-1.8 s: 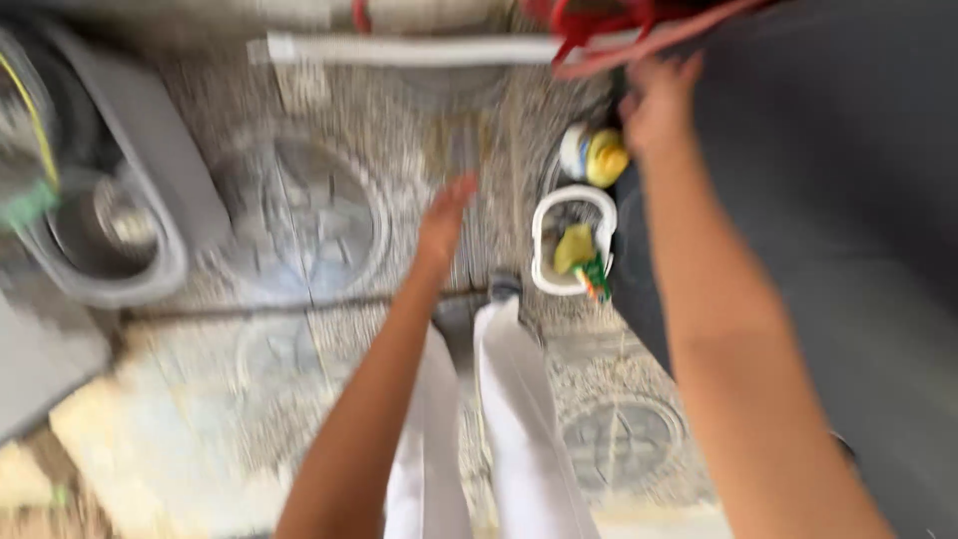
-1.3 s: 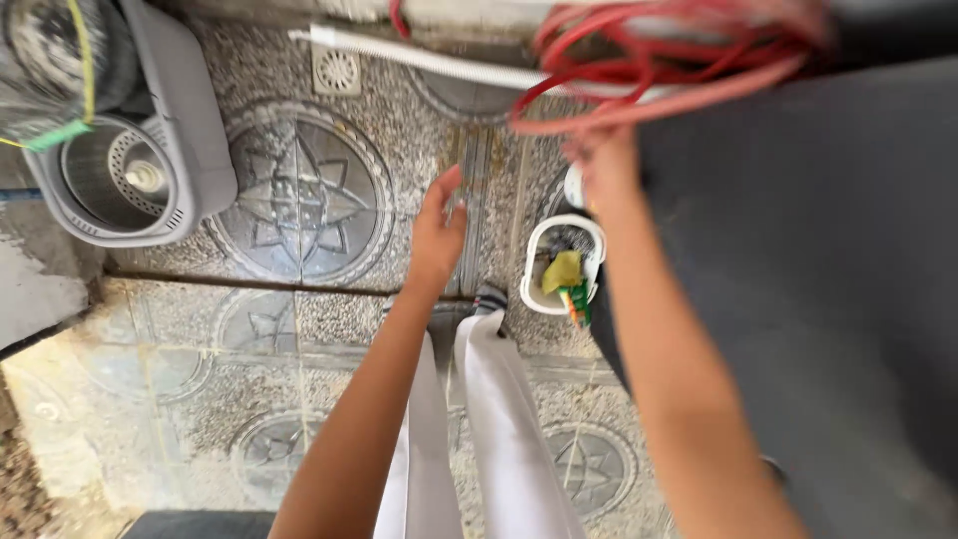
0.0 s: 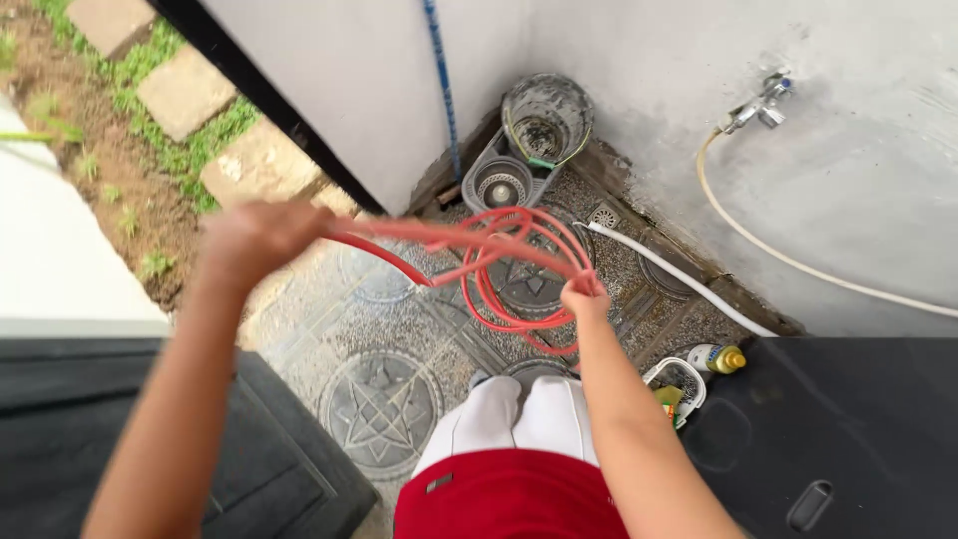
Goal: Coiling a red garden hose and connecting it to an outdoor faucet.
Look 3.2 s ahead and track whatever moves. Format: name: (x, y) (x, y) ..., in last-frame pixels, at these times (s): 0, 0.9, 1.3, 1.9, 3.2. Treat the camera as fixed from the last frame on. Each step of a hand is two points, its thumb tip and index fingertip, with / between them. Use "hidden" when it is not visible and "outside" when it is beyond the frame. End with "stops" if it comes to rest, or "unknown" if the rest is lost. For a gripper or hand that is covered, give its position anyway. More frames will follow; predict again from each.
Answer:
red garden hose: (501, 258) (454, 230) (470, 262) (439, 257) (506, 255)
left hand: (322, 218)/(305, 218) (62, 162)/(44, 166) (457, 208)/(452, 218) (293, 156)/(275, 137) (493, 269)/(500, 248)
right hand: (598, 281)/(595, 270) (598, 199)/(595, 186) (396, 323)/(398, 325) (478, 210)/(464, 183) (558, 278)/(533, 266)

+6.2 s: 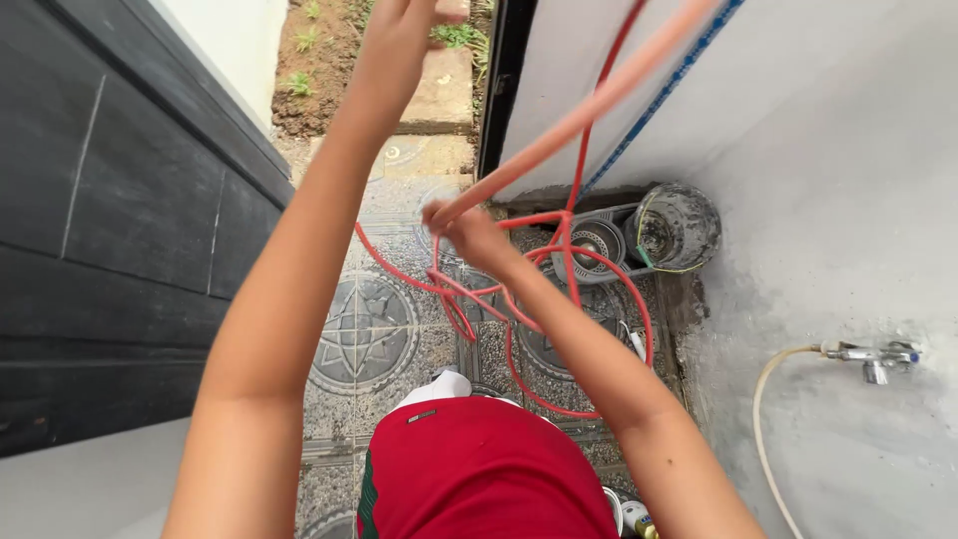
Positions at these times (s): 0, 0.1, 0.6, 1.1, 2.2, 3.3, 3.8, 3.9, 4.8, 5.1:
red garden hose: (531, 247) (528, 250) (521, 275) (563, 278) (554, 180) (556, 207) (575, 209) (560, 206) (585, 229) (578, 219)
right hand: (441, 223)/(435, 223) (484, 171)/(486, 169) (732, 72)/(774, 39) outside (690, 174)/(699, 199) (673, 170)/(681, 191) (653, 144)/(669, 106) (646, 156)/(657, 122) (654, 147)/(667, 133) (650, 140)/(671, 137)

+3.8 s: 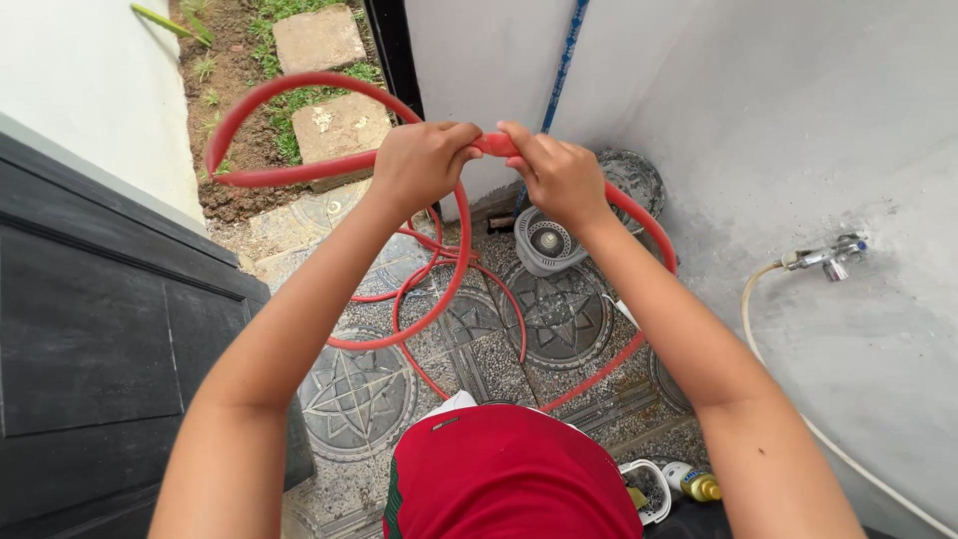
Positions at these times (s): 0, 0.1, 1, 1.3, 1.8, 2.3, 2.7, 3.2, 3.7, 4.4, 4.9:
red garden hose: (457, 240) (443, 239) (470, 259) (461, 250) (457, 248) (469, 259) (441, 238) (458, 242) (458, 255) (464, 265) (475, 269)
left hand: (481, 146)/(471, 138) (478, 153)/(465, 146) (494, 159)/(494, 134) (488, 153)/(490, 131) (494, 169)/(487, 158) (478, 170)/(478, 182) (476, 154)/(472, 145) (471, 166)/(481, 153) (462, 169)/(469, 164) (866, 412)/(891, 307) (619, 189)/(676, 155)
right hand: (508, 152)/(505, 113) (508, 164)/(505, 129) (506, 157)/(513, 141) (499, 153)/(519, 142) (506, 178)/(533, 172) (514, 165)/(499, 145) (500, 156)/(496, 140) (503, 164)/(503, 153) (486, 178)/(495, 169) (449, 194)/(459, 182) (459, 178)/(467, 168)

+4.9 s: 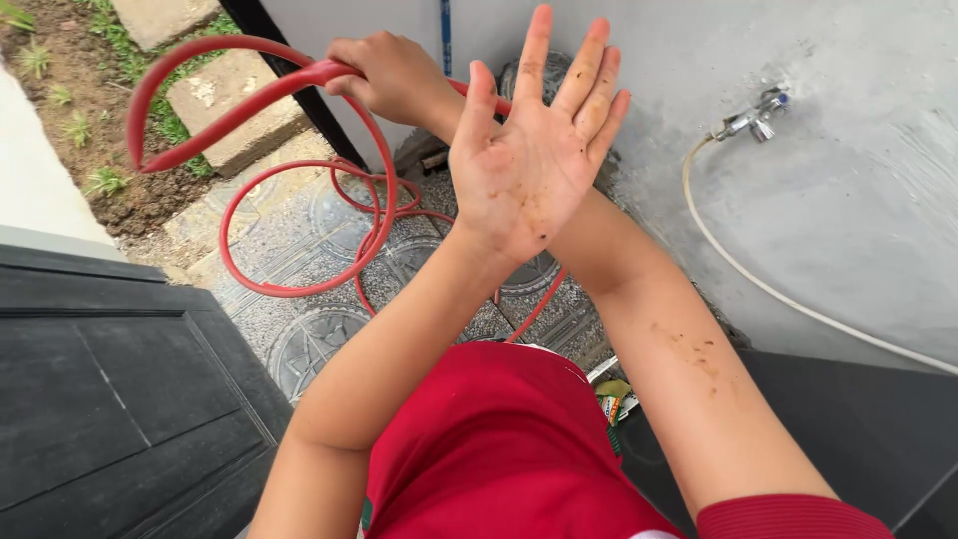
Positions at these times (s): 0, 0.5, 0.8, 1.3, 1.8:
red garden hose: (374, 195) (396, 187) (387, 195) (340, 160) (382, 172)
left hand: (479, 61)/(547, 2) (323, 64)/(300, 16) (361, 65)/(364, 49) (338, 54)/(330, 49) (320, 56)/(349, 56)
right hand: (323, 86)/(332, 72) (365, 84)/(374, 49) (378, 47)/outside (378, 89)/(392, 84) (365, 77)/(375, 82)

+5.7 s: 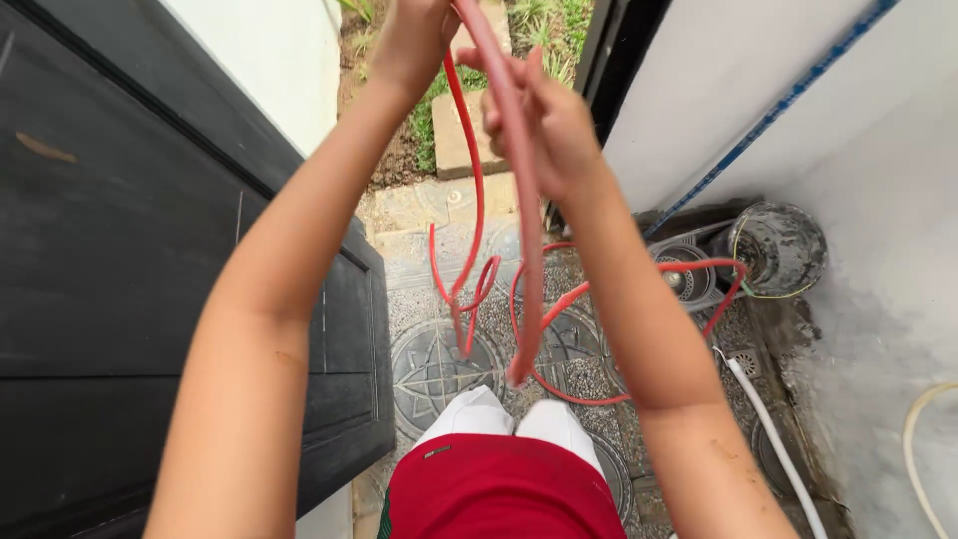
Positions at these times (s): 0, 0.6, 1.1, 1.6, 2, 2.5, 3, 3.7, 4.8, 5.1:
red garden hose: (527, 262) (581, 287) (605, 291) (648, 323) (635, 271) (584, 275) (606, 291) (590, 259) (491, 172) (431, 158)
left hand: (466, 8)/(459, 4) (499, 246)/(470, 195) (605, 252)/(613, 235) (497, 85)/(507, 77) (536, 58)/(540, 54) (511, 138)/(527, 129) (521, 243)/(500, 251) (470, 52)/(499, 82) outside (558, 90)/(561, 67)
right hand: (525, 47)/(459, 54) outside/(923, 97) unknown

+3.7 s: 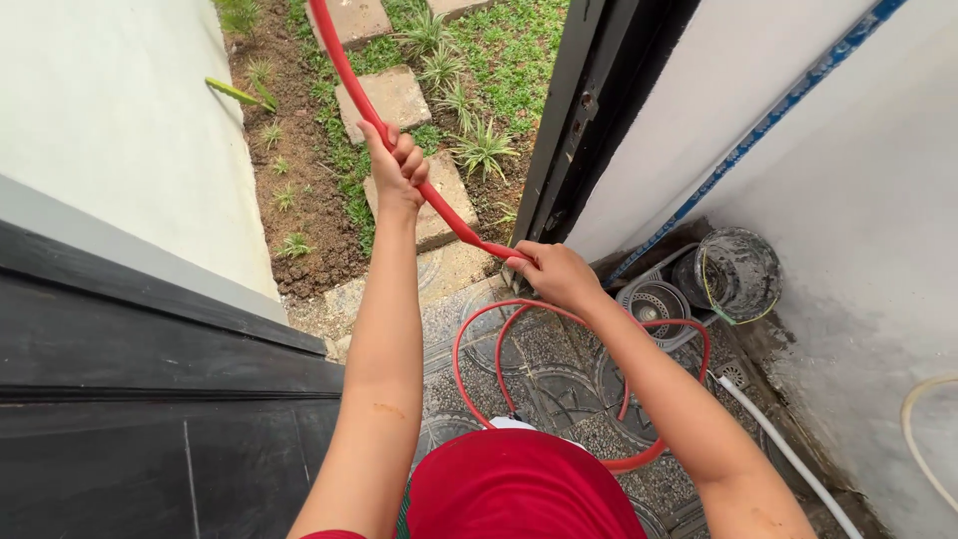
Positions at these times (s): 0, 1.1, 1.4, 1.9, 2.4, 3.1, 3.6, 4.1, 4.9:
red garden hose: (516, 284) (403, 226) (341, 224) (405, 241) (414, 258) (446, 268) (428, 255) (418, 236) (444, 260)
left hand: (354, 119)/(390, 139) (314, 10)/(356, 34) (448, 136)/(445, 115) (455, 149)/(449, 138) (454, 157)/(448, 148) (394, 224)/(402, 229) (322, 107)/(328, 108) (344, 146)/(330, 134) (297, 111)/(286, 114)
right hand: (507, 259)/(519, 264) (427, 174)/(429, 172) (449, 161)/(456, 169) (455, 171)/(462, 189) (458, 164)/(460, 187) (565, 133)/(554, 162) (528, 170)/(551, 124) (352, 126)/(353, 109) (494, 188)/(499, 172)

